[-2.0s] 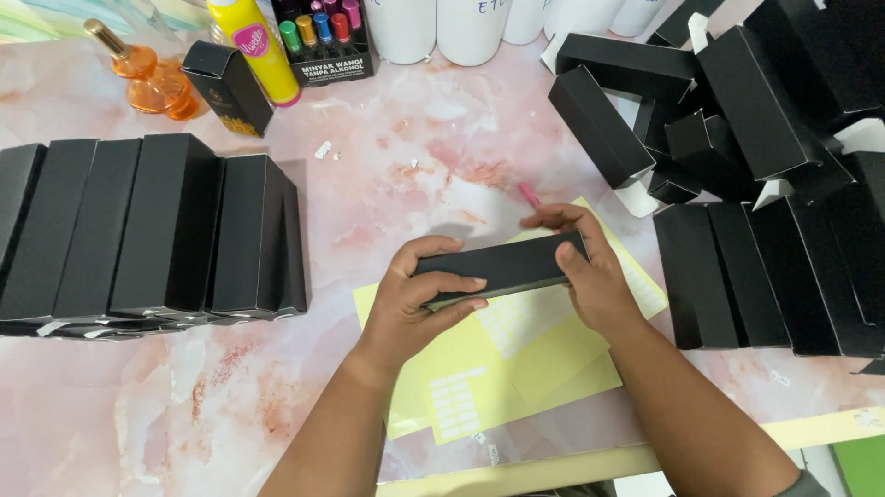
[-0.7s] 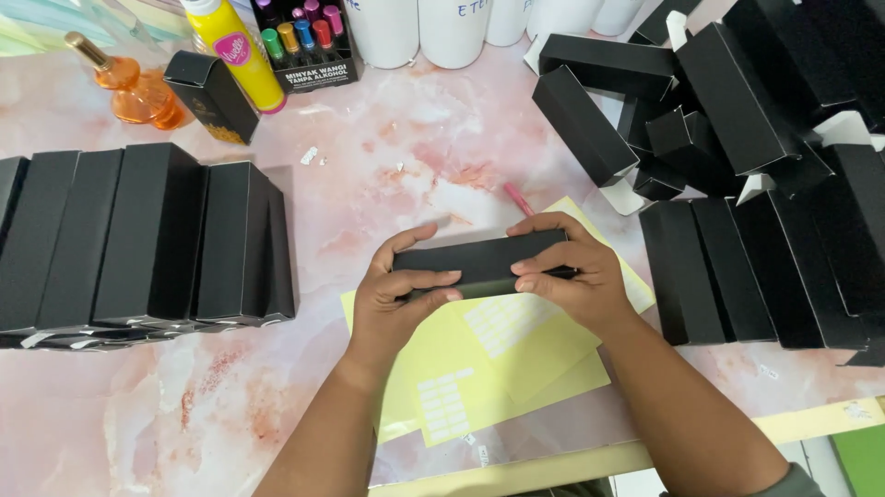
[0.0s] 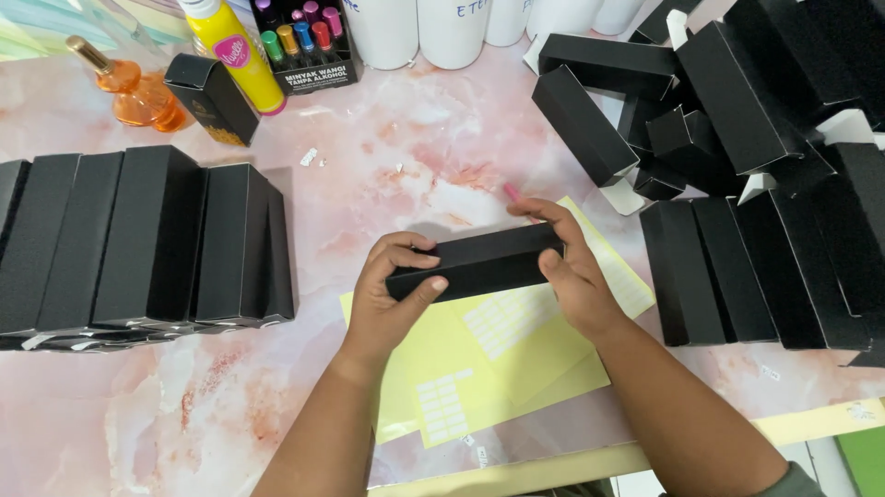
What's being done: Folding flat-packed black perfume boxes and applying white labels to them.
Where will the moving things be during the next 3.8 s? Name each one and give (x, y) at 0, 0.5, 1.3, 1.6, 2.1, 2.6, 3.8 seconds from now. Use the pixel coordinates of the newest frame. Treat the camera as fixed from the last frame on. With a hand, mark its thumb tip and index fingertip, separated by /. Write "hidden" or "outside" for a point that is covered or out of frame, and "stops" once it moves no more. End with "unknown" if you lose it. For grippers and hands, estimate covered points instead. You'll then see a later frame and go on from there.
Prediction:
tall black perfume box: (474, 264) (482, 273) (476, 266) (480, 263) (479, 273) (466, 234) (527, 257)
left hand: (446, 280)/(432, 264) (475, 301)/(445, 265) (458, 295)/(435, 251) (436, 275)/(426, 257) (464, 302)/(430, 268) (456, 333)/(387, 237) (498, 355)/(508, 297)
right hand: (543, 252)/(520, 202) (552, 243)/(524, 211) (501, 286)/(509, 263) (537, 249)/(535, 191) (494, 290)/(514, 253) (477, 303)/(497, 252) (595, 214)/(598, 183)

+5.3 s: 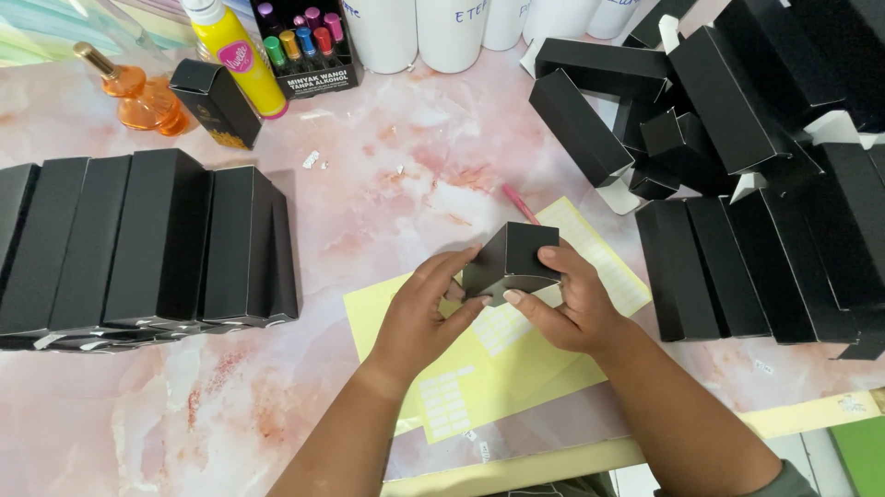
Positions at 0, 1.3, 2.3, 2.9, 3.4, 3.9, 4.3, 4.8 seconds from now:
tall black perfume box: (510, 262) (547, 243) (495, 252) (494, 249) (500, 249) (429, 263) (424, 276) (427, 272)
left hand: (485, 302)/(476, 247) (501, 324)/(515, 286) (470, 283)/(469, 273) (463, 299)/(449, 270) (473, 306)/(460, 244) (422, 285)/(357, 234) (398, 270)/(342, 215) (381, 259)/(354, 234)
right hand: (518, 297)/(543, 249) (569, 228)/(605, 174) (490, 285)/(495, 220) (487, 289)/(502, 226) (497, 277)/(499, 224) (487, 310)/(495, 294) (489, 350)/(501, 344) (488, 336)/(501, 282)

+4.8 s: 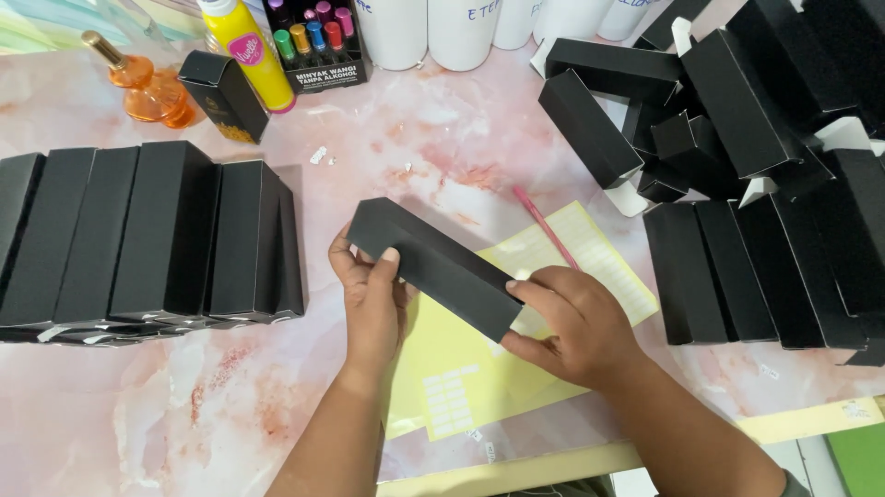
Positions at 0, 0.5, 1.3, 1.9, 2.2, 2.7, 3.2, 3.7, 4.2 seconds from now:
tall black perfume box: (434, 269) (460, 312) (476, 293) (504, 268) (508, 274) (514, 293) (503, 282) (494, 274) (402, 224)
left hand: (388, 256)/(361, 230) (406, 258)/(406, 251) (440, 342)/(396, 235) (485, 309)/(468, 239) (493, 319)/(477, 253) (493, 310)/(505, 304) (473, 296)/(460, 259) (481, 307)/(464, 248) (395, 245)/(369, 216)
right hand: (494, 335)/(510, 282) (479, 357)/(496, 326) (491, 323)/(496, 266) (503, 317)/(502, 260) (547, 306)/(557, 271) (540, 317)/(531, 305) (506, 317)/(542, 265) (486, 322)/(503, 270) (552, 259)/(581, 246)

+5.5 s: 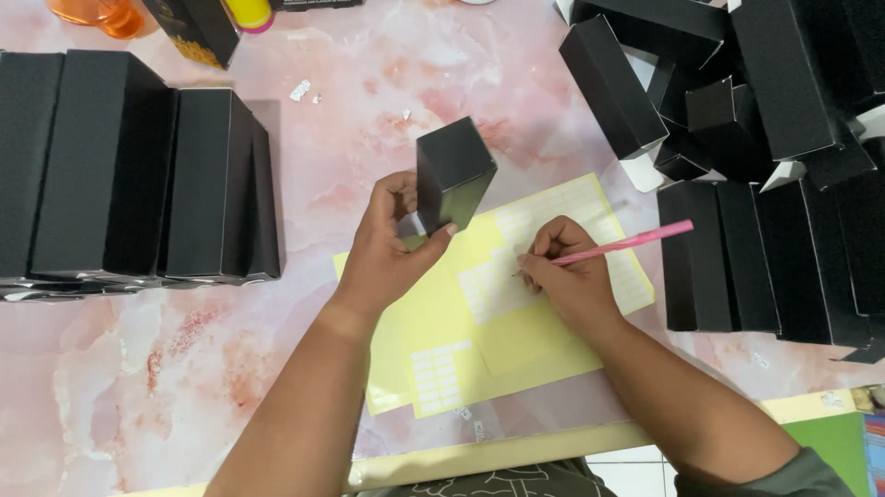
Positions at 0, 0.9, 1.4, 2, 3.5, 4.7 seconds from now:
tall black perfume box: (451, 175) (432, 167) (442, 180) stops
pink pen: (608, 247) (613, 245) (572, 242) (570, 242) (582, 241) (578, 238)
left hand: (455, 234)/(424, 182) (442, 235)/(425, 184) (430, 242)/(432, 187) stops
right hand: (521, 259)/(540, 252) (524, 237)/(545, 256) (491, 244)/(516, 267) (490, 246)/(514, 268) (504, 237)/(516, 260) (506, 240)/(522, 262)

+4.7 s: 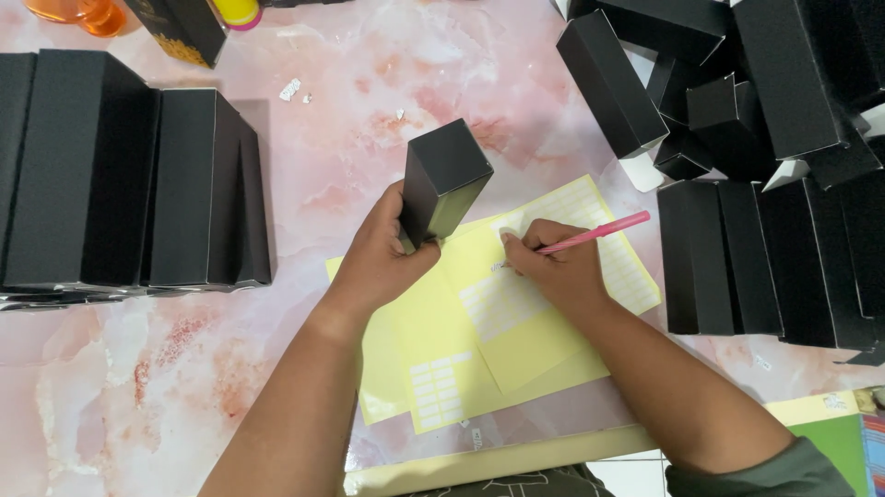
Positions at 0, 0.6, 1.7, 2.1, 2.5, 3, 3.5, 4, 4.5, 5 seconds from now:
tall black perfume box: (442, 182) (443, 182) (414, 153) (425, 158) (432, 160) (426, 171) (454, 190) stops
pink pen: (578, 239) (582, 237) (563, 219) stops
small white label: (498, 268) (498, 268) hidden hidden hidden hidden hidden hidden (530, 277) (522, 271)
left hand: (429, 248)/(430, 184) (427, 248)/(429, 185) (444, 234)/(420, 182) (447, 238)/(426, 185) (448, 239)/(430, 185) (443, 247)/(430, 202) (450, 255)/(434, 189) (446, 238)/(378, 162) (522, 287)/(530, 268) (507, 281)/(524, 264)
right hand: (505, 241)/(520, 264) (507, 239)/(523, 264) (502, 269)/(495, 240) (501, 266)/(499, 249) (501, 270)/(497, 254) (503, 271)/(498, 257) (503, 275)/(496, 255) (505, 271)/(497, 252) (529, 280)/(574, 252) (534, 279)/(559, 234)

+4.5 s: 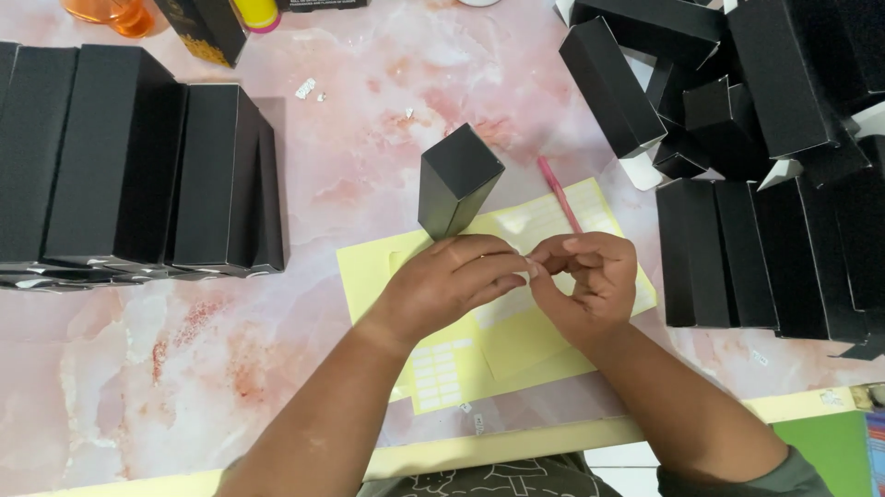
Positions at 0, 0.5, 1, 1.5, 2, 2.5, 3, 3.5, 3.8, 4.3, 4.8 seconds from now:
tall black perfume box: (456, 181) (456, 181) (456, 181) (456, 181) (456, 181) (429, 155) (431, 156) (421, 198) (415, 197) (422, 197) (423, 198)
small white label: (530, 268) (522, 262) (516, 265) (500, 276) (537, 257) (527, 248) (503, 230) (506, 257) (497, 305) (486, 281) (485, 269)
left hand: (522, 276)/(530, 258) (508, 271)/(523, 253) (520, 286)/(527, 274) (491, 262)/(499, 254) (481, 250)/(392, 143) (455, 215)/(434, 183) (451, 212)/(430, 179) (448, 215)/(397, 175) (427, 197)/(409, 187) (439, 199)/(413, 188) (445, 201)/(416, 187)
right hand: (528, 271)/(571, 243) (533, 269)/(558, 226) (523, 273)/(544, 230) (507, 284)/(525, 267) (540, 265)/(564, 246) (533, 255)/(551, 241) (515, 238)/(540, 225) (504, 260)/(518, 257) (498, 310)/(508, 318) (490, 287)/(504, 278) (490, 272)/(508, 259)

